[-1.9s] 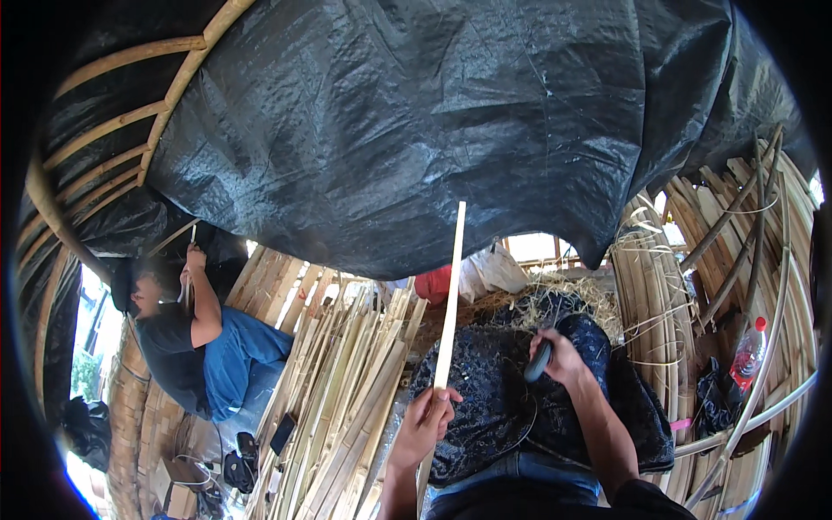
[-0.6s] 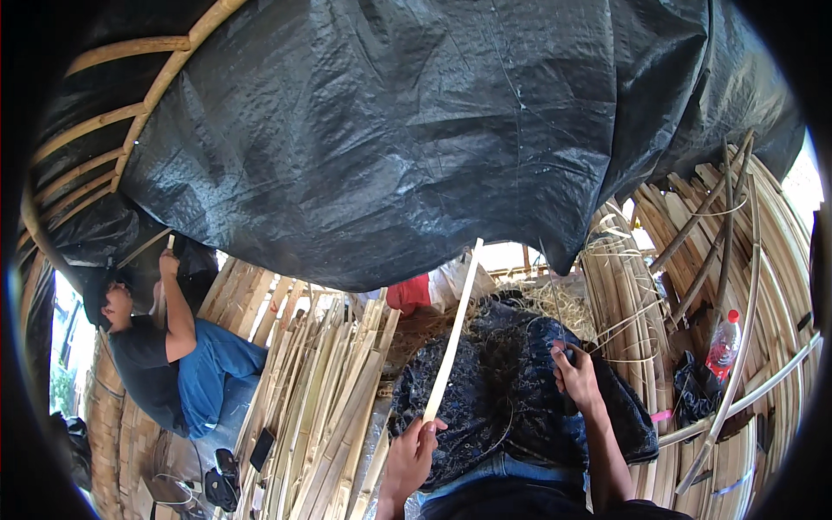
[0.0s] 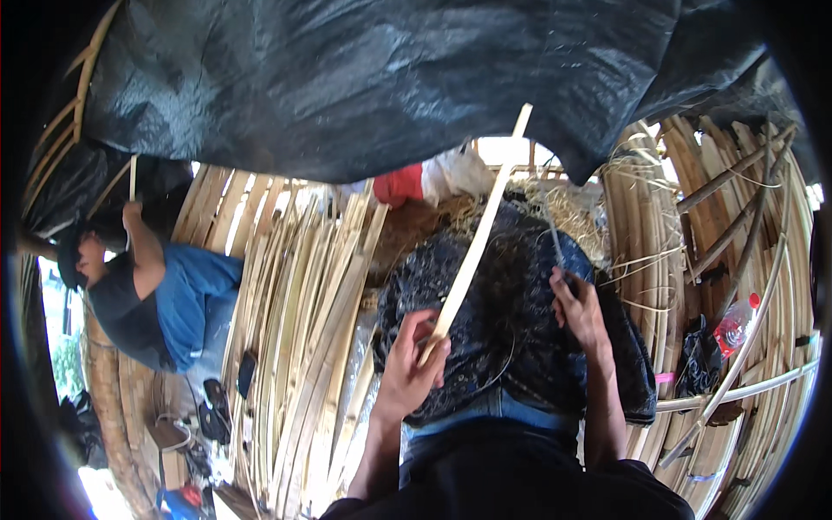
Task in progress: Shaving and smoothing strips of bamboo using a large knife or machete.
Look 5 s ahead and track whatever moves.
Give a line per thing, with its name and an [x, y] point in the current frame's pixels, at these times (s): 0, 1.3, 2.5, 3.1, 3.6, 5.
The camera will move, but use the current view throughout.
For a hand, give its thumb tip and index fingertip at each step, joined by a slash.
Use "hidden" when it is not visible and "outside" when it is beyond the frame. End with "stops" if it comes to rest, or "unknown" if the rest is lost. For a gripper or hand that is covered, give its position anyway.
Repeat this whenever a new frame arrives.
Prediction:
thin pale bamboo strip: [471, 260] [461, 298] [424, 318] [423, 341] [429, 350] [429, 365]
machete with dark handle: [556, 252] [496, 223] [417, 306] [408, 321] [403, 335] [435, 268]
left hand: [445, 340]/[438, 316] [428, 349]/[448, 336] [418, 358]/[425, 376] [415, 366]/[420, 391] [428, 386]/[430, 397] [414, 438]/[416, 448]
right hand: [554, 275]/[555, 274] [472, 266]/[476, 274] [450, 329]/[470, 316] [444, 337]/[476, 325] [443, 344]/[476, 333] [467, 300]/[460, 286]

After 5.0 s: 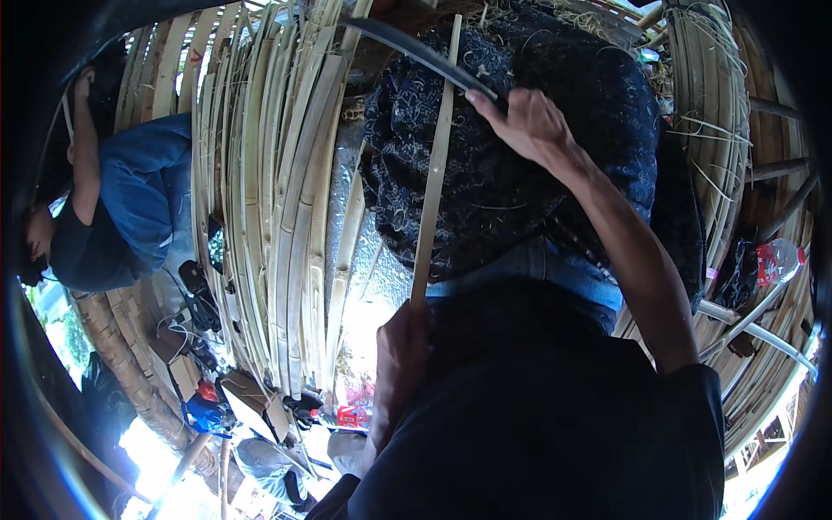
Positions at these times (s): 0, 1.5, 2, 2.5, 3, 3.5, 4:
machete with dark handle: [439, 65] [406, 138] [427, 103] [407, 142] [412, 137] [414, 146] [416, 190]
left hand: [419, 298]/[421, 308] [421, 267]/[431, 299] [427, 268]/[434, 298] [429, 274]/[432, 295] stops
right hand: [483, 109]/[475, 89] [452, 168]/[500, 158] [468, 150]/[515, 141] [459, 174]/[507, 165] [459, 167]/[509, 158] [461, 169]/[511, 159] [465, 181]/[511, 164]

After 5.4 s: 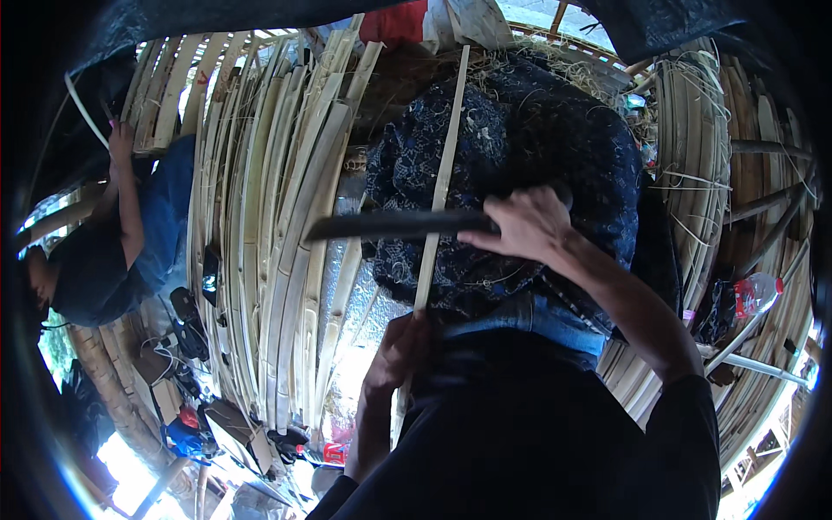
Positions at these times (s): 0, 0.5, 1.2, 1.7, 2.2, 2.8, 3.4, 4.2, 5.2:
thin pale bamboo strip: [432, 244] [436, 245] [444, 242] [442, 241] [437, 250] [437, 244] [433, 240] [437, 243] [476, 187]
machete with dark handle: [422, 222] [427, 217] [429, 182] [422, 200] [423, 231] [422, 224] [418, 215] [470, 82] [459, 135]
left hand: [417, 327]/[434, 318] [425, 317]/[435, 333] [433, 311]/[436, 332] [431, 312]/[435, 331] [429, 313]/[433, 337] [426, 312]/[432, 337] [409, 311]/[403, 340] [413, 323]/[412, 354] [462, 256]/[475, 272]
right hand: [470, 224]/[512, 216] [469, 226]/[513, 216] [471, 220]/[514, 216] [471, 219]/[512, 212] [465, 231]/[508, 223] [467, 225]/[508, 212] [466, 222]/[503, 205] [493, 117]/[530, 141] [474, 206]/[490, 203]

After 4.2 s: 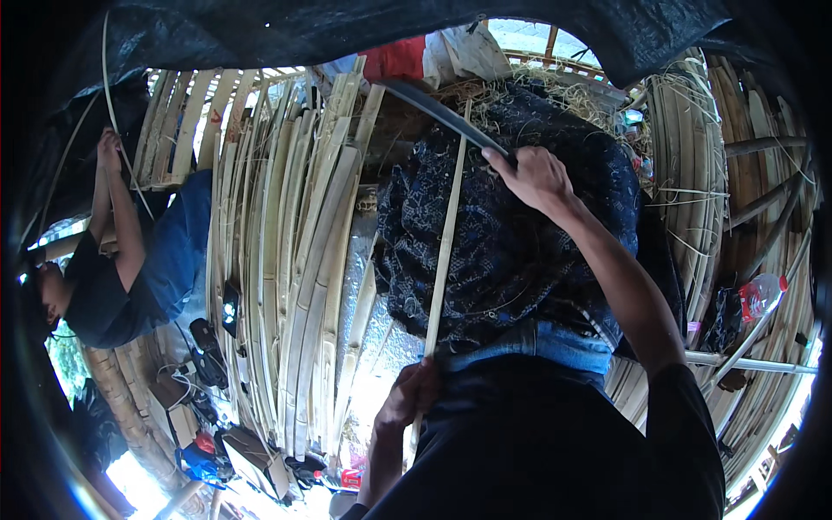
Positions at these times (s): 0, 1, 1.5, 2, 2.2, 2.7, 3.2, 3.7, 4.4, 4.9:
thin pale bamboo strip: [441, 279] [469, 227] [462, 219] [460, 220] [459, 225] [456, 244] [456, 252] [449, 267] [444, 304] [440, 253]
machete with dark handle: [459, 125] [451, 180] [475, 99] [415, 238] [419, 254] [416, 260] [419, 244] [417, 245] [427, 220] [414, 262]
left hand: [422, 356]/[423, 385] [461, 291]/[474, 305] [426, 351]/[445, 352] [441, 285]/[451, 312] [444, 278]/[453, 308] [446, 276]/[455, 300] [445, 311]/[448, 324] [440, 320]/[444, 337] [404, 414]/[409, 429] [432, 305]/[443, 328]
right hand: [483, 157]/[520, 175] [469, 245]/[484, 240] [476, 157]/[487, 169] [460, 264]/[497, 249] [463, 278]/[496, 256] [466, 284]/[499, 267] [464, 278]/[501, 263] [461, 276]/[501, 264] [464, 252]/[509, 250] [461, 287]/[501, 273]

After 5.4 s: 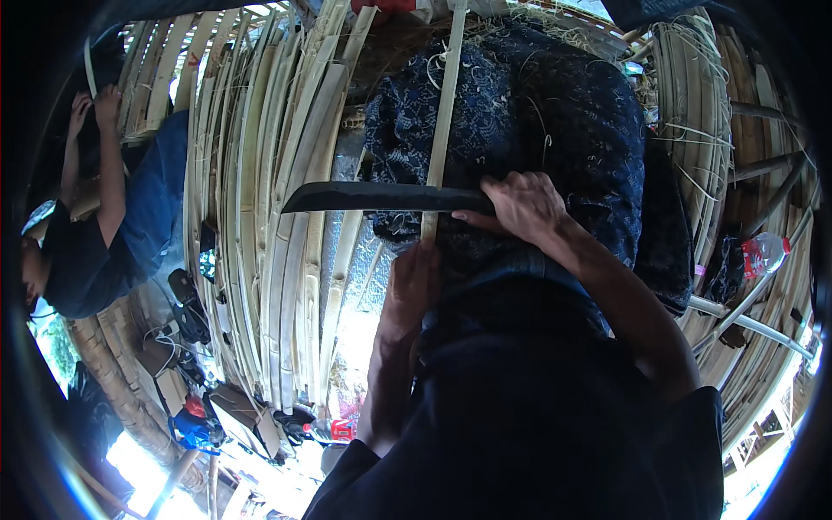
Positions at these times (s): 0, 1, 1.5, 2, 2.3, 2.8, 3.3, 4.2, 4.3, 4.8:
thin pale bamboo strip: [434, 179] [422, 213] [443, 181] [423, 224] [413, 229] [430, 184] [383, 255] [500, 89] [529, 80] [604, 75]
machete with dark handle: [406, 196] [414, 140] [417, 156] [423, 136] [429, 112] [427, 132] [449, 91] [624, 6] [643, 7] [684, 31]
left hand: [430, 264]/[425, 250] [397, 340]/[405, 360] [437, 230]/[439, 244] [396, 340]/[397, 352] [377, 347]/[379, 367] [415, 253]/[420, 266] [342, 393]/[343, 413] [410, 241]/[421, 252] [410, 242]/[419, 260] [433, 247]/[432, 278]
right hand: [462, 213]/[502, 192] [467, 177]/[506, 175] [465, 181]/[509, 175] [471, 165]/[517, 169] [472, 152]/[514, 157] [468, 168]/[512, 169] [486, 144]/[519, 143] [597, 114]/[610, 128] [610, 107]/[614, 124] [625, 86]/[615, 86]

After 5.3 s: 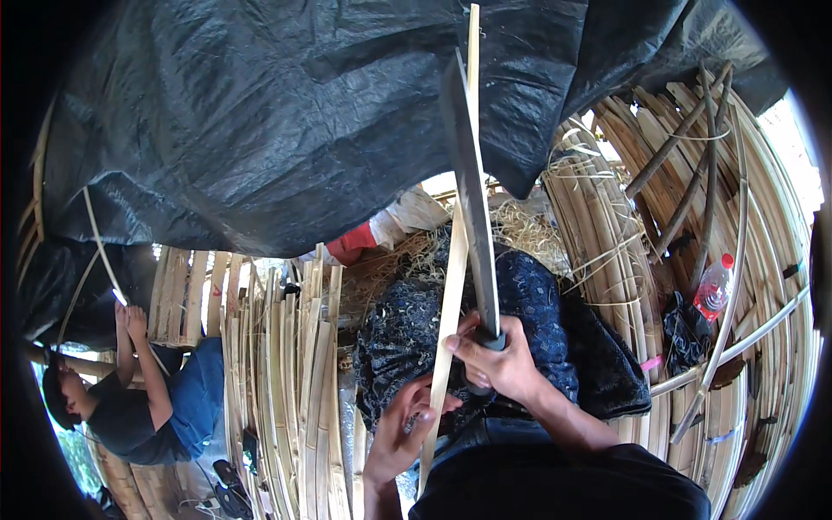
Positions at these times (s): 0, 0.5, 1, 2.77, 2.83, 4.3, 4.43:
thin pale bamboo strip: [455, 279] [439, 275] [438, 305] [429, 319] [426, 320] [453, 360] [442, 357]
machete with dark handle: [476, 227] [401, 320] [416, 282] [537, 231] [539, 240] [442, 273] [437, 272]
left hand: [432, 405]/[438, 382] [421, 404]/[434, 422] [419, 417]/[432, 435] [420, 410]/[438, 423] [412, 405]/[438, 400] [434, 416]/[441, 376] [427, 420]/[435, 384]
right hand: [451, 341]/[452, 344] [460, 349]/[498, 325] [472, 336]/[507, 314] [555, 291]/[559, 311] [562, 302]/[564, 324] [458, 346]/[459, 340] [441, 346]/[447, 346]

